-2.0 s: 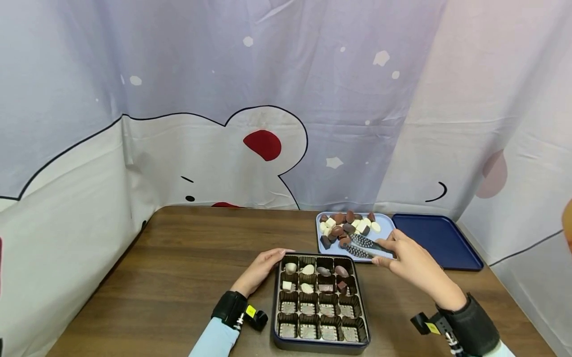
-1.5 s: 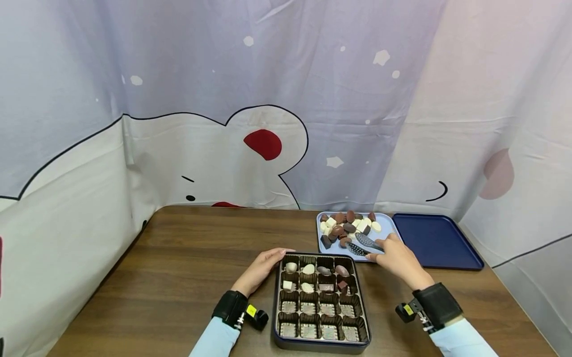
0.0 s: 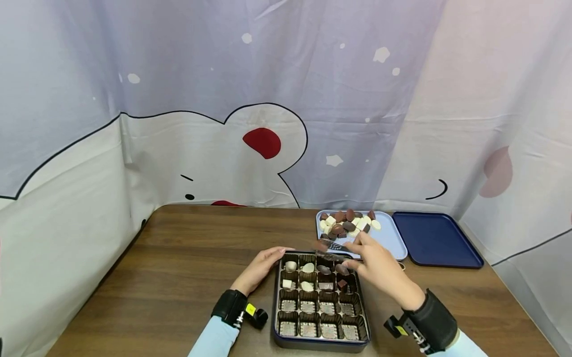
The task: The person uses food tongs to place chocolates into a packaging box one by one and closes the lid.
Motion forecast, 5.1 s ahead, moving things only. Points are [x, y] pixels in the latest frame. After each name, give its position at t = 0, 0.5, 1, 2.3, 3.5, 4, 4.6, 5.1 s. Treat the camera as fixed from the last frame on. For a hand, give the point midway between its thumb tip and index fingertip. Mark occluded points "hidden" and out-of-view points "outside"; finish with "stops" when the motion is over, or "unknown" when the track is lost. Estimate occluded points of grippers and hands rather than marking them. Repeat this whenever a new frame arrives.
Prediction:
metal food tongs: [353, 254] [329, 284] [325, 290] [398, 240] [387, 241] [357, 278] [348, 304] [349, 303]
oval milk chocolate: [320, 246] [294, 285] [288, 304] stops
oval white chocolate: [375, 224] [375, 224] [375, 224] [375, 224] [361, 227] [321, 266] [307, 298] [308, 304]
right hand: [346, 255] [320, 287] [316, 291] [399, 240] [385, 239] [353, 279] [339, 306] [343, 304]

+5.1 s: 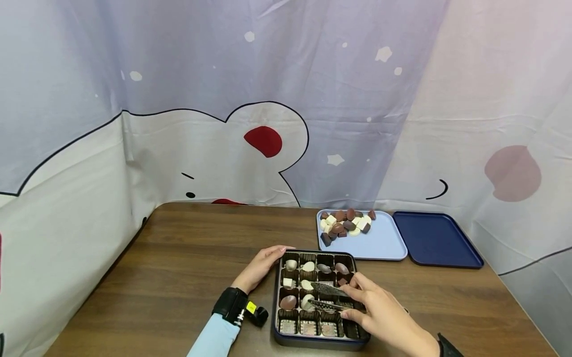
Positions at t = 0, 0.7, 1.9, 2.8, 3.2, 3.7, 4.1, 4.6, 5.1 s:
metal food tongs: [349, 301] [379, 247] [379, 236] [377, 278] [370, 293] [376, 254] [373, 239] [364, 237] [365, 236]
oval dark chocolate: [349, 225] [349, 225] [352, 224] [336, 277] [329, 295] [327, 305] stops
right hand: [343, 302] [376, 246] [377, 235] [371, 280] [363, 295] [369, 253] [369, 238] [358, 235] [362, 235]

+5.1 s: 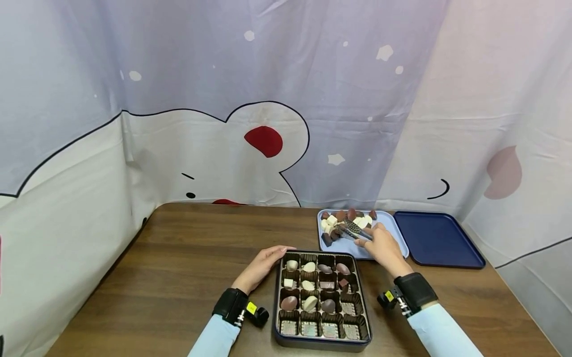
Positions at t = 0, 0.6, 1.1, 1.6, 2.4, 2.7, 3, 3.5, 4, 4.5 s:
metal food tongs: [366, 236] [383, 242] [390, 283] [392, 292] [391, 251] [385, 240] [377, 243] [368, 242] [372, 241] [358, 250]
rounded milk chocolate: [341, 228] [353, 233] [349, 288] [350, 298] [348, 308] stops
square milk chocolate: [342, 233] [342, 233] [342, 233] [342, 233] [342, 233] [342, 233] [342, 233] [344, 231] [345, 228] [326, 235]
right hand: [363, 235] [379, 242] [383, 285] [384, 296] [386, 252] [381, 239] [372, 247] [364, 243] [370, 240] [356, 248]

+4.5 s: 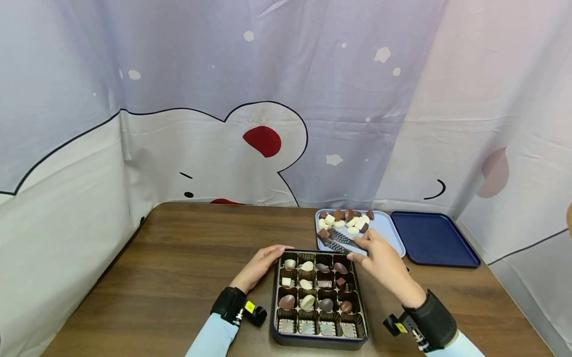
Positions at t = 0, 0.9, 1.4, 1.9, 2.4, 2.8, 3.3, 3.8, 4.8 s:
metal food tongs: [356, 249] [332, 296] [359, 245] [356, 247] [356, 245] [366, 248] [355, 298] [353, 297] [373, 248]
square milk chocolate: [324, 234] [286, 326] stops
rectangular dark chocolate: [324, 239] [324, 239] [324, 239] [324, 239] [326, 237] [326, 242] [310, 307] [310, 326] [310, 326]
right hand: [353, 247] [325, 297] [354, 246] [351, 249] [352, 247] [360, 249] [348, 304] [344, 305] [366, 247]

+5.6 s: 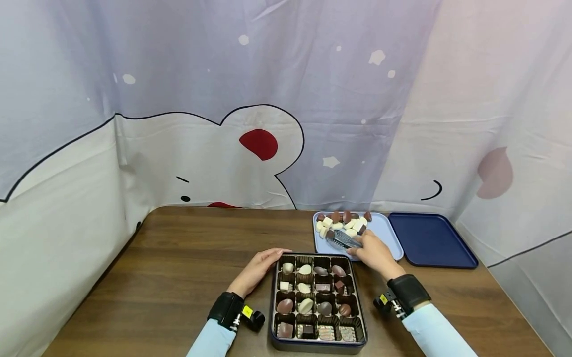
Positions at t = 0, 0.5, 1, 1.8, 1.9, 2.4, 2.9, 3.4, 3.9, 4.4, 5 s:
metal food tongs: [359, 246] [359, 246] [369, 251] [366, 305] [365, 306] [371, 268] [390, 241] [385, 237] [388, 239] [390, 241] [387, 286]
round dark chocolate: [330, 235] [332, 237] [334, 245] [326, 317] [326, 319] [325, 333] stops
ridged dark chocolate: [362, 230] [362, 230] [362, 230] [362, 230] [362, 230] [362, 230] [362, 230] [364, 228] [365, 230] [364, 230] [347, 285]
right hand: [352, 246] [355, 245] [362, 251] [362, 313] [360, 314] [362, 270] [387, 241] [384, 239] [387, 240] [386, 242] [378, 290]

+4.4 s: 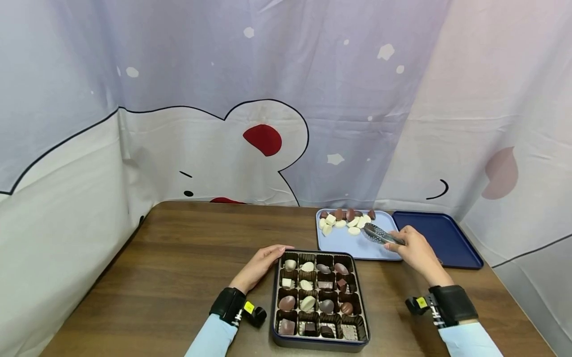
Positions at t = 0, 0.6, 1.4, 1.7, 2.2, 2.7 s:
metal food tongs: [394, 240] [391, 285] [391, 309] [395, 280] [399, 275] [392, 285]
ridged dark chocolate: [368, 229] [350, 284] [349, 330] stops
right hand: [390, 241] [381, 289] [379, 309] [387, 280] [395, 277] [389, 284]

